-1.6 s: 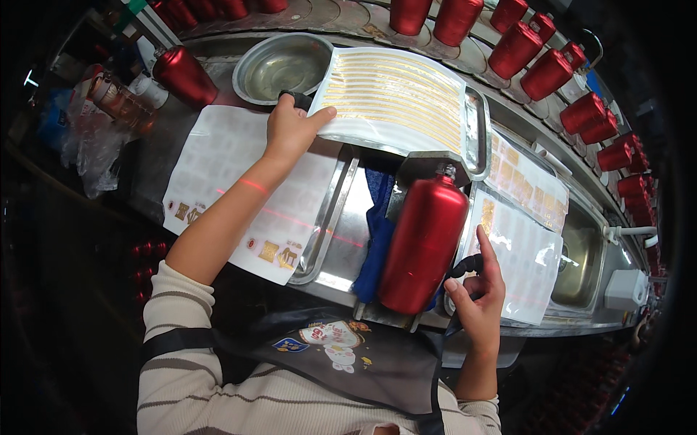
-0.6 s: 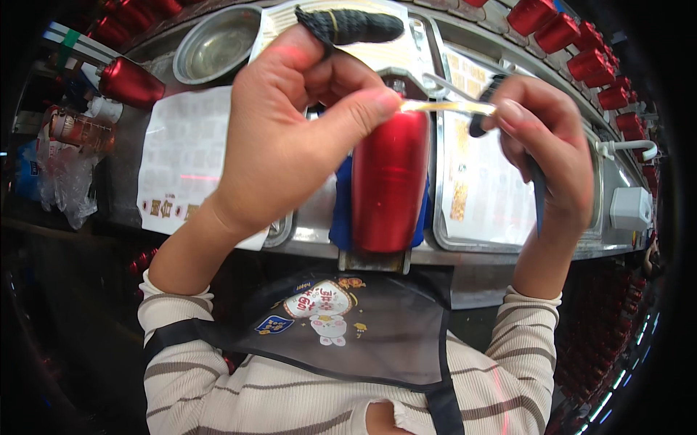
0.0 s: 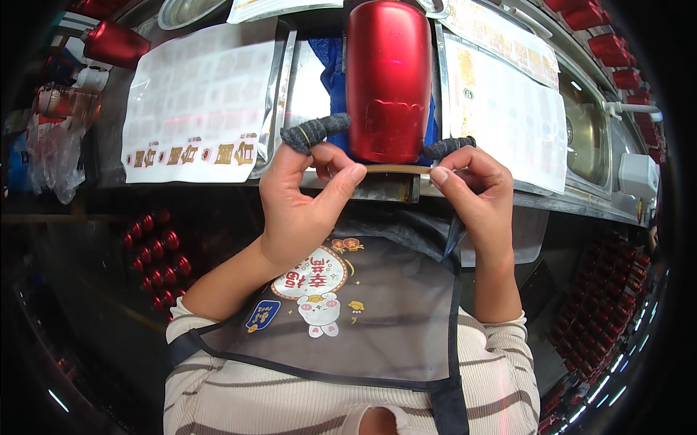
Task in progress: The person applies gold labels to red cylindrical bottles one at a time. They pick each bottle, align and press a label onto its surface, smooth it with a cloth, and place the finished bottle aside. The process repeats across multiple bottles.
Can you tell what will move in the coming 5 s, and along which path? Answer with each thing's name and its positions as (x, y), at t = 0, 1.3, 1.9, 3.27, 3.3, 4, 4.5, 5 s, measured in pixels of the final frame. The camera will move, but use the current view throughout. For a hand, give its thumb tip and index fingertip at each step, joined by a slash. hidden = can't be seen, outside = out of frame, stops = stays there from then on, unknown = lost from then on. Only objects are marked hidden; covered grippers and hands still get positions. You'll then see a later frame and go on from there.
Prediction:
thin gold strip decal: (396, 169) (405, 164) (416, 164) (412, 162) (403, 163) (419, 164) (394, 166) (400, 162)
left hand: (356, 169)/(344, 136) (362, 152)/(349, 111) (383, 156)/(352, 106) (396, 170)/(397, 135) (392, 167)/(395, 123) (373, 185)/(384, 163) (371, 183)/(391, 167) (384, 181)/(374, 175)
right hand: (432, 172)/(437, 178) (445, 169)/(450, 177) (452, 169)/(456, 176) (428, 164)/(432, 168) (426, 166)/(431, 170) (437, 167)/(441, 170) stops

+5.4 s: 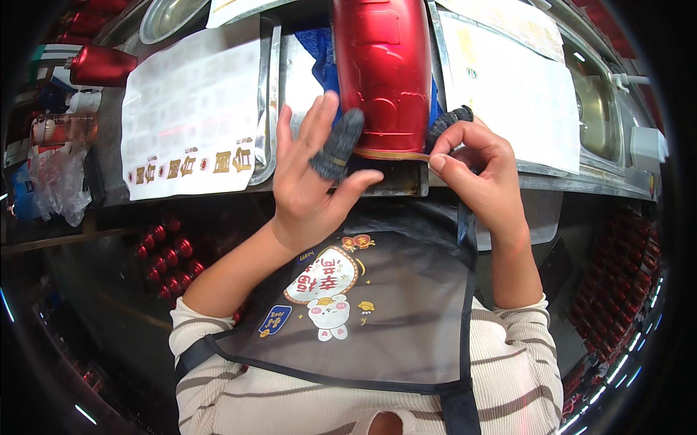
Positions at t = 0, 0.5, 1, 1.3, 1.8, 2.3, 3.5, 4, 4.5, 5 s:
dark blue scraper card: (465, 221) (470, 215) (460, 218) (474, 229) (467, 215) (474, 226) (465, 222) (467, 217) (454, 226) (420, 220)
left hand: (368, 174)/(353, 127) (359, 179)/(370, 148) (390, 153)/(390, 103) (360, 186)/(350, 153) (404, 163)/(397, 157) (356, 188)/(342, 157) (360, 186)/(343, 154) (401, 166)/(412, 143) (355, 194)/(339, 154) (367, 189)/(358, 159)
right hand: (435, 159)/(442, 160) (443, 153)/(447, 155) (428, 159)/(436, 156) (448, 169)/(455, 169) (437, 152)/(442, 153) (449, 165)/(454, 168) (437, 157)/(442, 158) (437, 153)/(440, 153) (423, 163)/(438, 152) (394, 153)/(433, 135)

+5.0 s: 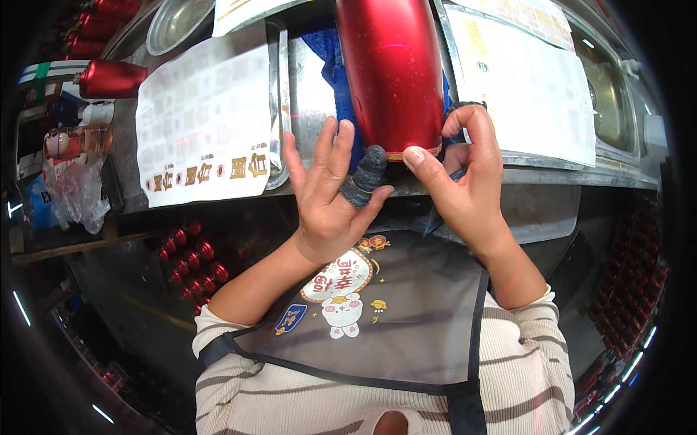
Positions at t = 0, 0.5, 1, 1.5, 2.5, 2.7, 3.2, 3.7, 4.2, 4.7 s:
red cylindrical bottle: (390, 70) (391, 65) (386, 72) (378, 71) (375, 65) (379, 59) (380, 68) (389, 61) (381, 67) (378, 68)
thin gold strip decal: (396, 157) (397, 151) (403, 155) (414, 154) (374, 153) (414, 145) (392, 154) (418, 149) (395, 155) (375, 156)
dark blue scraper card: (435, 220) (440, 214) (436, 182) (436, 180) (425, 208) (449, 209) (446, 203) (450, 204) (454, 206) (450, 212)
left hand: (382, 189)/(372, 161) (394, 175)/(406, 152) (387, 161)/(362, 109) (373, 187)/(362, 152) (368, 170)/(387, 150) (399, 169)/(409, 156) (385, 152)/(360, 87) (394, 143)/(362, 71) (410, 163)/(363, 69) (408, 151)/(366, 101)
right hand: (407, 153)/(445, 133) (431, 141)/(442, 134) (384, 160)/(434, 126) (386, 153)/(435, 127) (423, 139)/(426, 128) (456, 151)/(453, 137) (432, 190)/(426, 172) (420, 194)/(393, 177) (435, 190)/(429, 174) (431, 192)/(425, 178)

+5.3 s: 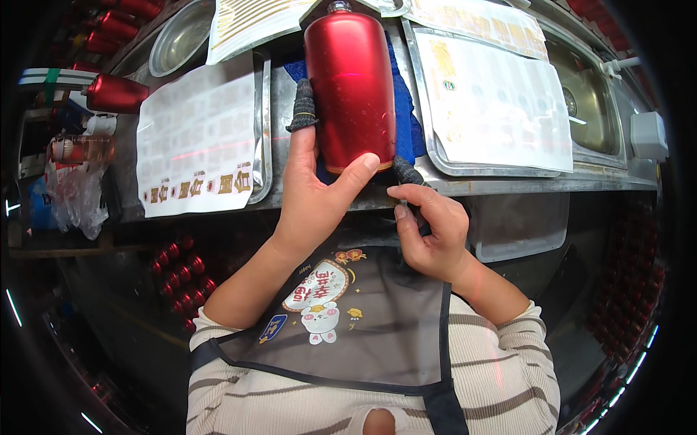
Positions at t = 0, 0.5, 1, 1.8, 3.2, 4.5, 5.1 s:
red cylindrical bottle: (351, 89) (349, 90) (349, 92) (356, 93) (376, 100) (361, 89) (360, 89)
thin gold strip decal: (342, 170) (342, 171) (342, 171) (368, 172) (381, 192) (367, 179) (365, 179)
gold square seal label: hidden hidden hidden hidden outside (368, 83) (367, 82)
dark blue scraper card: (419, 222) (418, 222) hidden hidden (506, 36) (429, 159) (423, 161)
left hand: (378, 159)/(342, 109) (375, 164)/(338, 106) (354, 190)/(326, 123) (361, 165)/(331, 100) (393, 183)/(368, 114) (359, 103)/(332, 80) (356, 100)/(329, 65)
right hand: (404, 207)/(395, 191) (401, 207)/(394, 192) (380, 218)/(357, 205) (361, 221)/(344, 207) outside (379, 94)/(409, 62) (377, 88)/(408, 57)

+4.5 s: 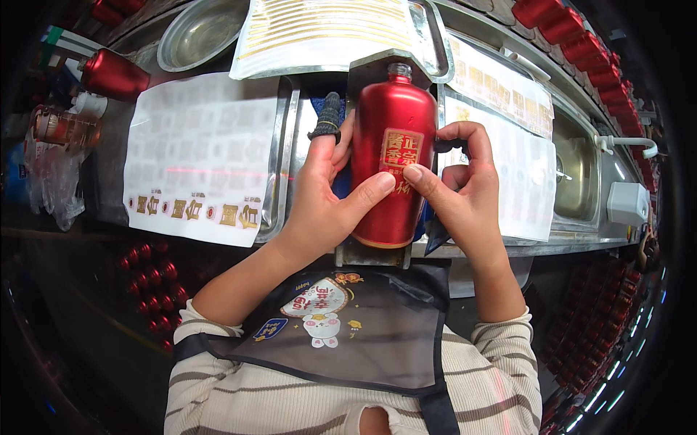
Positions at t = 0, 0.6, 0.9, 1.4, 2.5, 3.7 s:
left hand: (392, 180)/(366, 139) (390, 175)/(365, 121) (392, 174)/(365, 121) (361, 153)/(360, 129) (376, 168)/(361, 139) (389, 178)/(363, 145)
right hand: (409, 169)/(439, 140) (411, 167)/(441, 137) (408, 169)/(441, 137) (437, 157)/(445, 132) (430, 161)/(440, 133) (410, 169)/(440, 135)

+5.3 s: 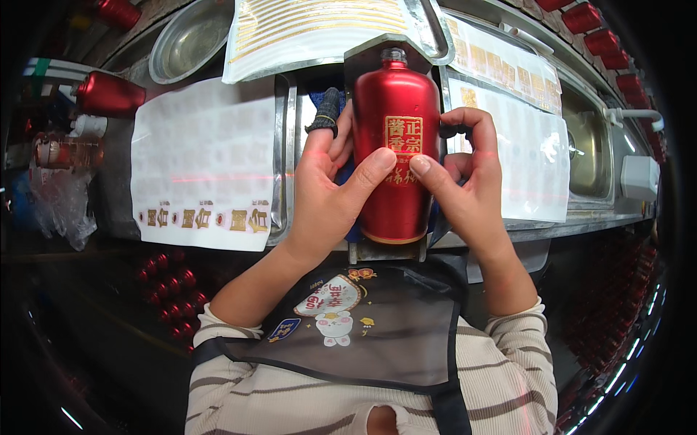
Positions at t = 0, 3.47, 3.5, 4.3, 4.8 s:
gold two-character decal: (246, 221) (246, 221) (246, 221) (255, 213) (242, 202)
dark blue scraper card: (438, 226) (474, 227) (474, 227) (472, 237) (473, 236)
left hand: (391, 154)/(367, 137) (217, 192)/(202, 153) (230, 209)/(212, 163) (227, 198)/(188, 145) (230, 175)/(187, 133)
right hand: (418, 153)/(442, 122) (457, 167)/(457, 154) (456, 166)/(456, 153) (453, 179)/(455, 159) (455, 177)/(456, 160)

